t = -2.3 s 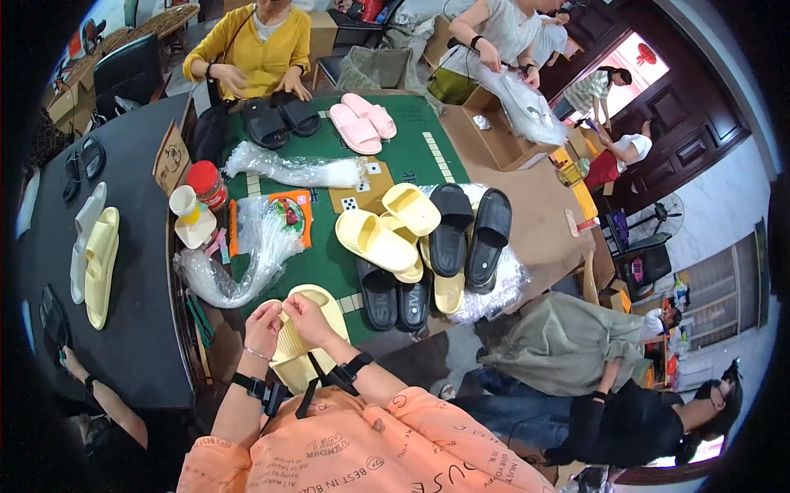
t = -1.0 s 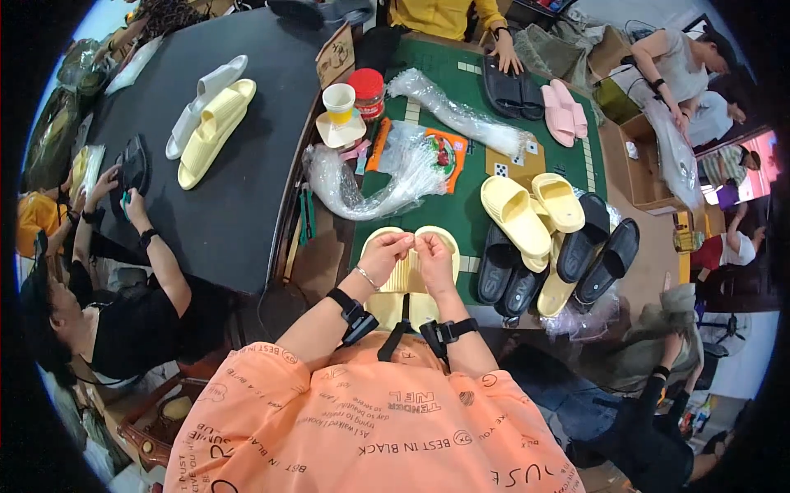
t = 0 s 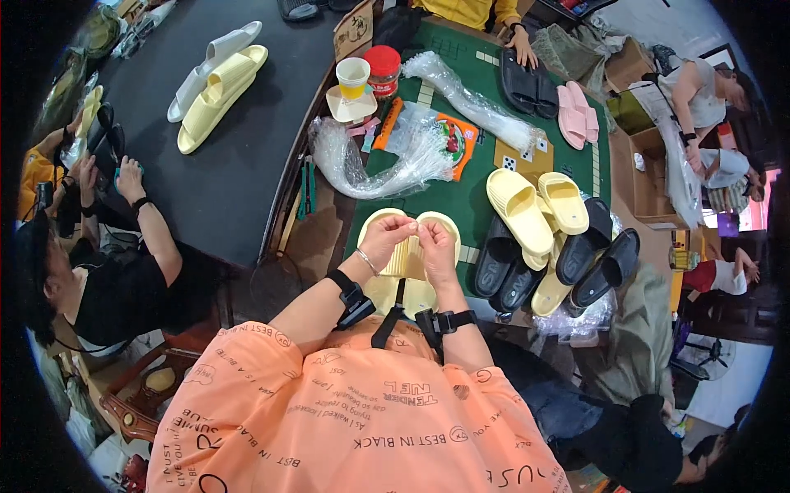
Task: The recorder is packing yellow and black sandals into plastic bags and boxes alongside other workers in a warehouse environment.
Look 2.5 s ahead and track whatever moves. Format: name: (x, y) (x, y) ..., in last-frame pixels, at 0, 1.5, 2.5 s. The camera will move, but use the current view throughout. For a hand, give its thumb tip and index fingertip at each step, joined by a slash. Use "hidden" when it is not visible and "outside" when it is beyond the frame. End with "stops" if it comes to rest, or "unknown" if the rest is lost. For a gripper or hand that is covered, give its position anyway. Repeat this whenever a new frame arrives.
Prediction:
pair of yellow sandals: (407, 264) (405, 259) (596, 241)
left hand: (413, 226)/(414, 224) (361, 274)/(357, 265) (343, 249)/(348, 245)
right hand: (421, 226)/(418, 231) (403, 277)/(416, 263) (598, 236)/(606, 241)

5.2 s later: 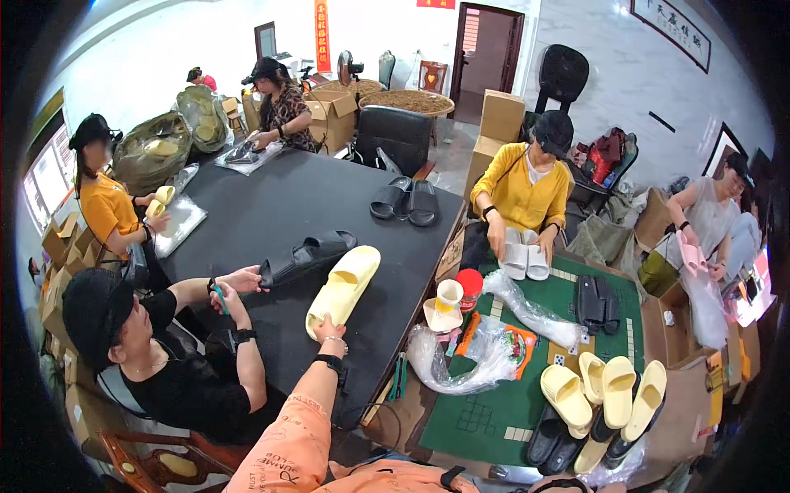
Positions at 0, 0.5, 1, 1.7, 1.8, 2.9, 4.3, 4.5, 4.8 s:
pair of yellow sandals: (343, 291) (431, 362) (495, 392) (509, 407) (509, 407) (471, 435) stops
left hand: (328, 314)/(325, 320) (378, 349)/(374, 351) (476, 373)/(467, 346) (475, 431)/(479, 398) (476, 430)/(481, 397) (469, 406)/(478, 399) (459, 404)/(462, 390) (457, 400)/(465, 392) (455, 404)/(456, 404)
right hand: (576, 486)/(589, 470) (486, 380)/(503, 356) (505, 392)/(511, 377) (537, 396)/(547, 389) (540, 396)/(550, 389) (507, 426)/(515, 418) (620, 372)/(614, 372) (554, 424)/(553, 426) (443, 446)/(439, 448)

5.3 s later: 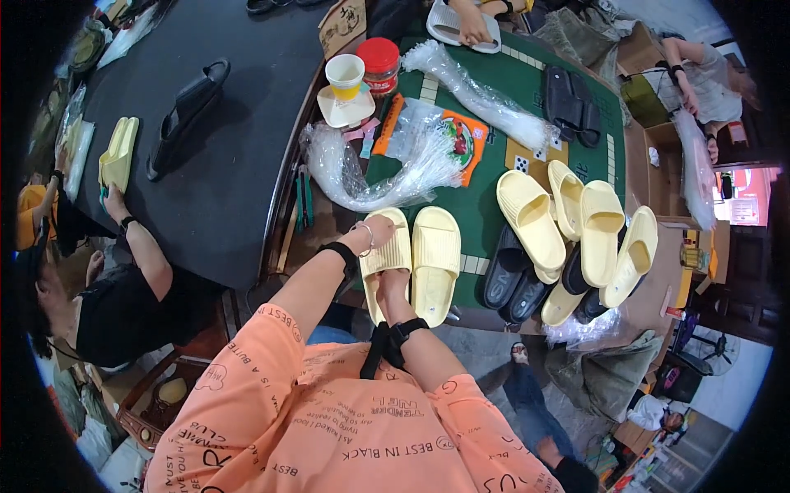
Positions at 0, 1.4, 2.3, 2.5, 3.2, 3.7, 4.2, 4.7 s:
pair of yellow sandals: (411, 266) (413, 268) (410, 266) (411, 265) (413, 269) (411, 268) (415, 275) (420, 285)
thin clear plastic tie: hidden (404, 193) (423, 229) (426, 231) (424, 228) (423, 231) (424, 227) (432, 237)
left hand: (394, 229)/(390, 232) (402, 199)/(405, 187) (425, 221)/(423, 225) (430, 228)/(425, 231) (423, 227)/(424, 226) (435, 221)/(424, 198) (422, 228)/(422, 214) (424, 229)/(428, 234)
right hand: (384, 265)/(383, 258) (469, 294)/(465, 285) (426, 269)/(422, 270) (421, 258)/(417, 257) (423, 232)/(420, 227) (420, 235)/(414, 224) (430, 234)/(426, 230) (442, 243)/(437, 243)

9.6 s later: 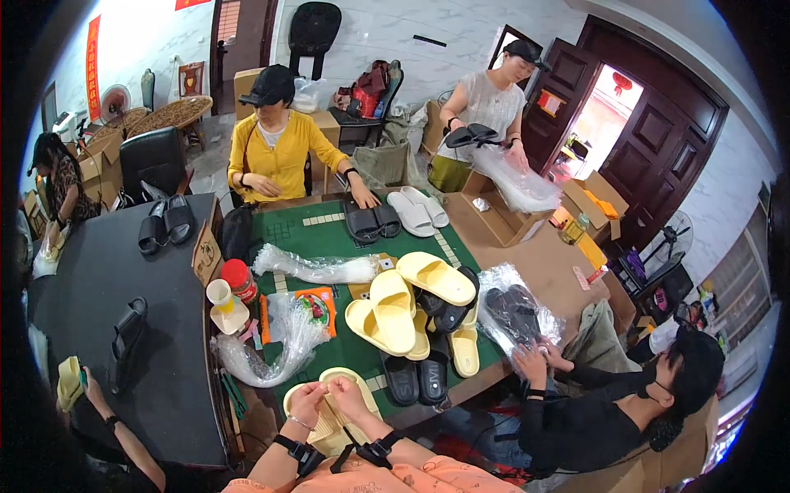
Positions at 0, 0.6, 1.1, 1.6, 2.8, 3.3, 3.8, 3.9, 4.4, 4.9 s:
pair of yellow sandals: (332, 413) (327, 407) (330, 401) (343, 400) (476, 333) (454, 338) (462, 341) stops
pair of black sandals: (128, 341) (128, 341) (128, 341) (128, 341) (128, 341) (128, 341) (136, 341) (134, 342) (133, 344) (285, 381)
thin clear plastic tie: (326, 386) (331, 365) hidden hidden hidden hidden hidden hidden hidden hidden
left hand: (323, 386)/(324, 386) (325, 368)/(326, 365) (309, 413)/(303, 404) (293, 410)/(305, 415) (295, 421)/(297, 422) (222, 374)/(225, 373) (154, 377)/(148, 367) (151, 371)/(146, 362) (128, 360)/(136, 360) (254, 358)/(261, 357)
right hand: (329, 384)/(327, 387) (339, 366)/(338, 366) (347, 414)/(351, 409) (349, 413)/(350, 409) (473, 332)/(469, 329) (469, 341)/(480, 341) (426, 392)/(432, 385) (412, 399)/(418, 392) (373, 398)/(374, 391) (329, 375)/(314, 383)

